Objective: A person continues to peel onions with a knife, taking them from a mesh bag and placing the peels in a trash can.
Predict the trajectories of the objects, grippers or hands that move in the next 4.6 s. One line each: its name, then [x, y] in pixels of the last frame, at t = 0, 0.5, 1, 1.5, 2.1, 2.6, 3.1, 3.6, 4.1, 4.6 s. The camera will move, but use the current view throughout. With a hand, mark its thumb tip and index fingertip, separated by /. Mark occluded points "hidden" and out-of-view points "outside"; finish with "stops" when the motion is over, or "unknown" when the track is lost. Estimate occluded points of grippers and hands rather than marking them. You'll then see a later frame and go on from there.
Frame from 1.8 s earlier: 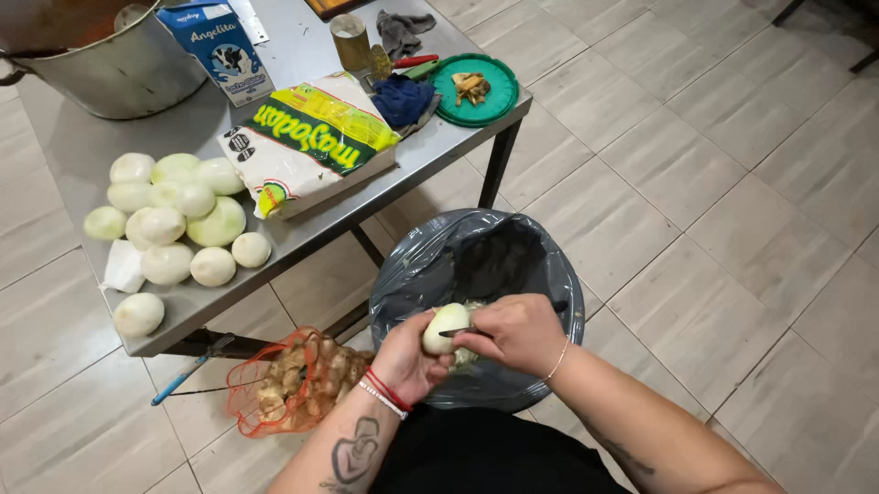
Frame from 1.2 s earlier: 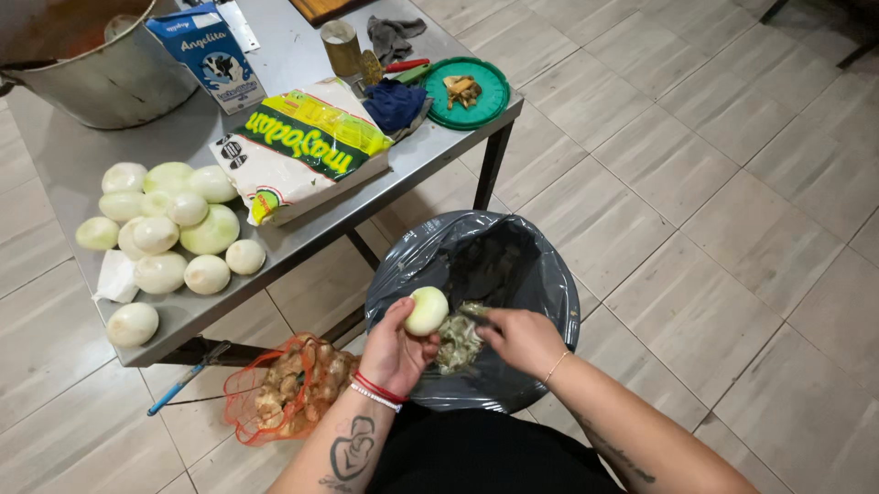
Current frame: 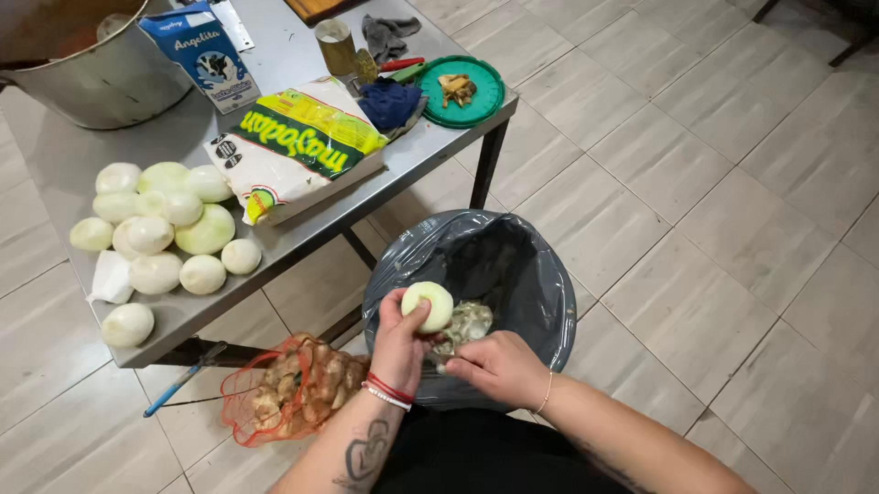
peeled white onion: [427, 306] [432, 316] [445, 320] [418, 310] [438, 323] [446, 333] [433, 318] [414, 316] [443, 331] [440, 326]
small black-handled knife: [446, 360] [466, 306] [474, 316] [453, 361] [475, 302] [462, 339] [477, 351] [485, 321] [464, 331] [469, 361]
left hand: [428, 309]/[413, 300] [424, 312]/[425, 304] [442, 314]/[440, 304] [421, 308]/[401, 310] [428, 312]/[431, 306] [442, 322]/[442, 314] [419, 303]/[427, 312] [409, 305]/[411, 306] [449, 325]/[444, 316] [433, 316]/[438, 322]
right hand: [448, 374]/[486, 382] [459, 329]/[479, 342] [458, 322]/[476, 358] [452, 382]/[491, 387] [464, 328]/[492, 332] [453, 359]/[493, 353] [465, 368]/[505, 368] [481, 349]/[507, 354] [454, 359]/[492, 350] [460, 379]/[501, 370]

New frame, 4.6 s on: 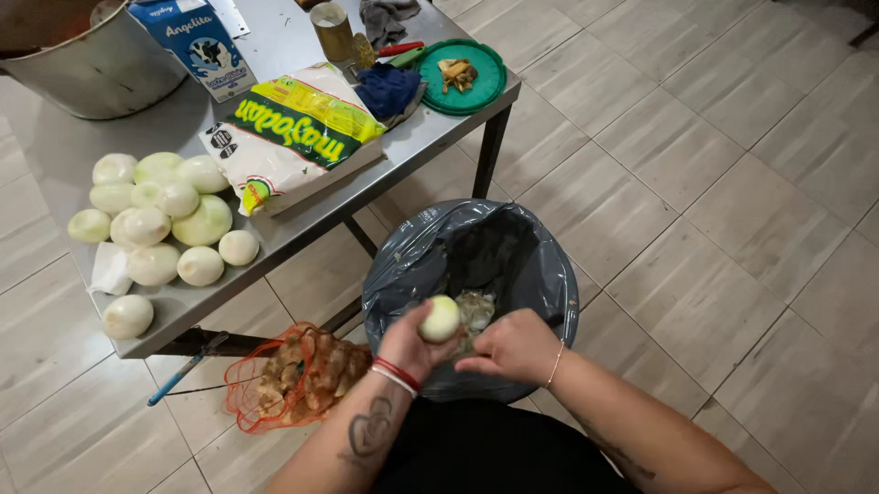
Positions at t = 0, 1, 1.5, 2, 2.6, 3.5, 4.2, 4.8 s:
peeled white onion: [439, 318] [157, 246] [156, 163] [165, 162] [154, 166] stops
small black-handled knife: [468, 354] [492, 353] [472, 362] [452, 370] [461, 362] [498, 390] [509, 392] [488, 374]
left hand: [433, 308]/[438, 313] [178, 245]/[148, 256] [171, 163]/[152, 162] [166, 154]/[155, 152] [214, 396]/[219, 391] [272, 429]/[274, 423] [297, 338]/[277, 333] [303, 379]/[294, 382]
right hand: [459, 372]/[500, 363] [490, 370]/[511, 373] unknown

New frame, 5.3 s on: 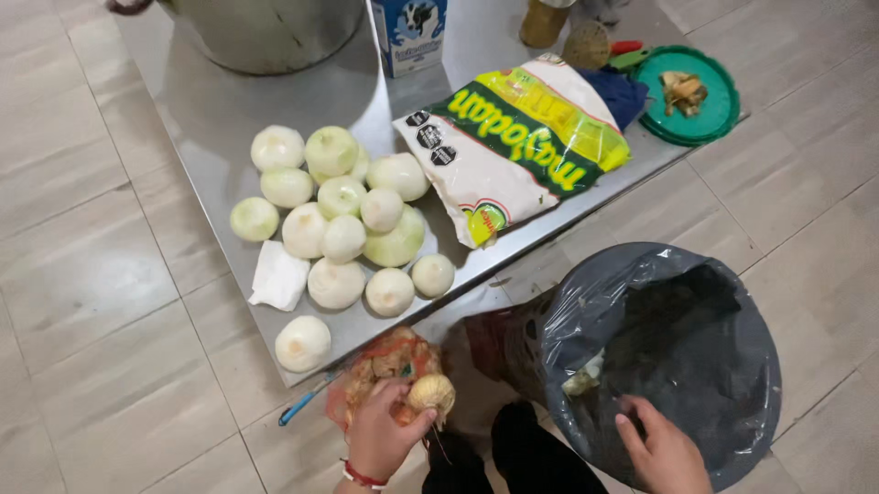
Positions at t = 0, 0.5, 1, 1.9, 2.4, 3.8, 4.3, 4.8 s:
small black-handled knife: [628, 412] [637, 396] [691, 416] outside outside [765, 470] [748, 462] [741, 463]
brown unpeeled onion: [431, 395] [590, 380] [637, 384] [679, 430] [699, 420] [748, 372] [732, 370] [720, 371]
left hand: [434, 416]/[414, 401] [573, 394]/[599, 380] [619, 399]/[624, 393] [678, 468]/[671, 412] [657, 403]/[638, 403] [606, 409]/[615, 348] outside outside
right hand: [620, 422]/[622, 414] [636, 415]/[628, 413] [693, 435]/[677, 428] [701, 428]/[666, 454] [740, 426]/[691, 448] [783, 369]/[743, 396] [763, 365]/[738, 400] [753, 364]/[725, 394]

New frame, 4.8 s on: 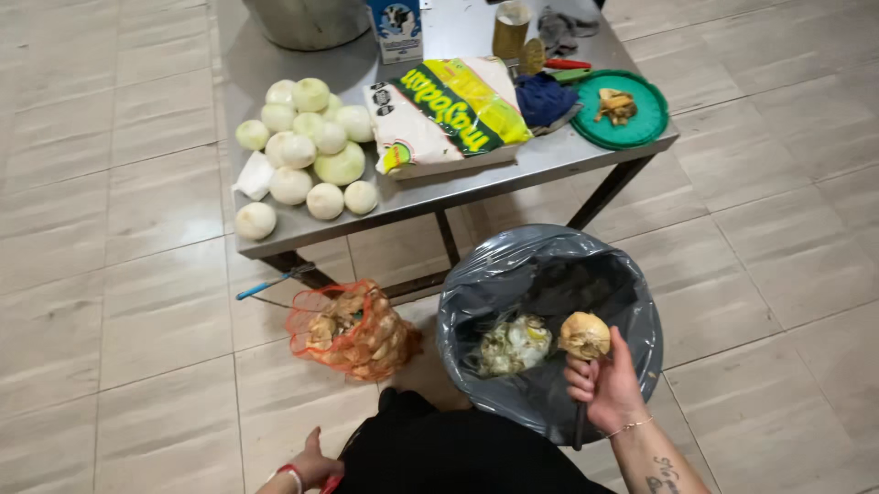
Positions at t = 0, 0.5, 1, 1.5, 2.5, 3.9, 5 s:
small black-handled knife: [580, 417] [575, 414] [571, 406] [568, 405] [557, 403] [573, 425] [570, 422]
brown unpeeled onion: [584, 336] [577, 334] [568, 326] [566, 324] [552, 319] [574, 345] [572, 341]
phone in red case: hidden hidden hidden hidden [238, 466] [335, 420] [259, 456]
left hand: [342, 478]/[317, 433] [347, 468]/[331, 435] [352, 475]/[323, 457] [308, 485]/outside [206, 493]/[264, 488] [364, 435]/[355, 412] [264, 411]/[294, 457]
right hand: [612, 335]/[583, 357] [605, 330]/[578, 352] [596, 320]/[574, 348] [592, 318]/[570, 346] [579, 309]/[561, 343] [604, 341]/[580, 370] [601, 337]/[577, 364]

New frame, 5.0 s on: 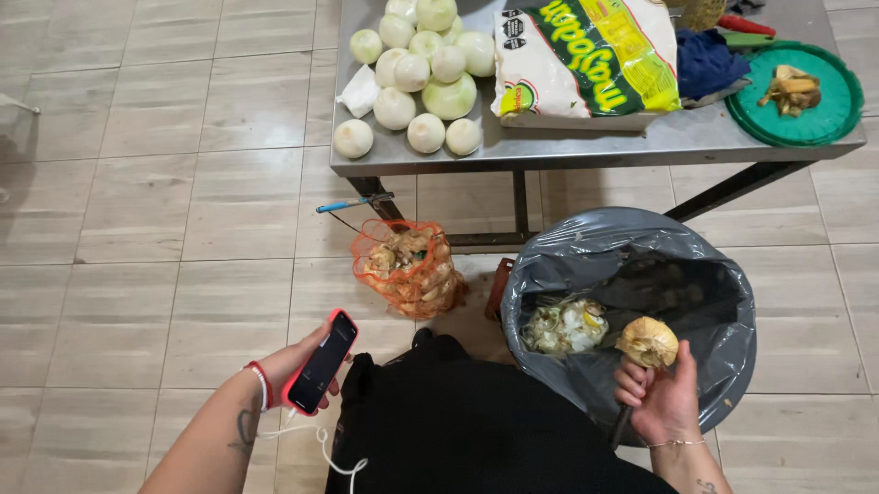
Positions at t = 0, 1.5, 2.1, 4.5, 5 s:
small black-handled knife: [622, 421] [580, 393] [573, 384] [582, 369] [575, 370]
brown unpeeled onion: [648, 343] [608, 313] [603, 306] [614, 289] [602, 290]
phone in red case: [320, 362] [291, 382] [306, 370] hidden hidden
left hand: [332, 325]/[348, 372] [323, 373]/[313, 397] [335, 371]/[332, 375] unknown
right hand: [685, 348]/[647, 367] [643, 317]/[602, 331] [637, 311]/[598, 326] [645, 294]/[607, 315] [631, 295]/[594, 316]

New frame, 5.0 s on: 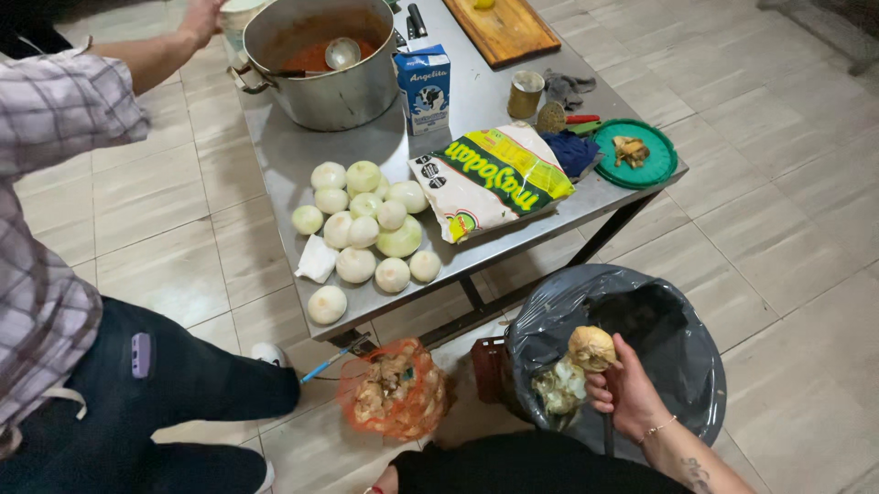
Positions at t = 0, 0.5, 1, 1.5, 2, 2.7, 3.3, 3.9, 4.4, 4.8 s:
small black-handled knife: [608, 429] [604, 448] [607, 458] [634, 451] [631, 362] [654, 359] [654, 354] [661, 354] [660, 363] [658, 377]
brown unpeeled onion: [592, 349] [590, 367] [595, 373] [609, 371] [610, 373] [631, 380] [642, 366] [661, 363] [661, 366] [653, 365]
right hand: [615, 344]/[597, 373] [616, 361]/[593, 390] [622, 370]/[594, 391] [631, 370]/[616, 395] [614, 401]/[612, 371] [659, 408]/[658, 393] [664, 391]/[663, 391] [676, 382]/[672, 400] [670, 386]/[672, 419] [664, 394]/[672, 427]

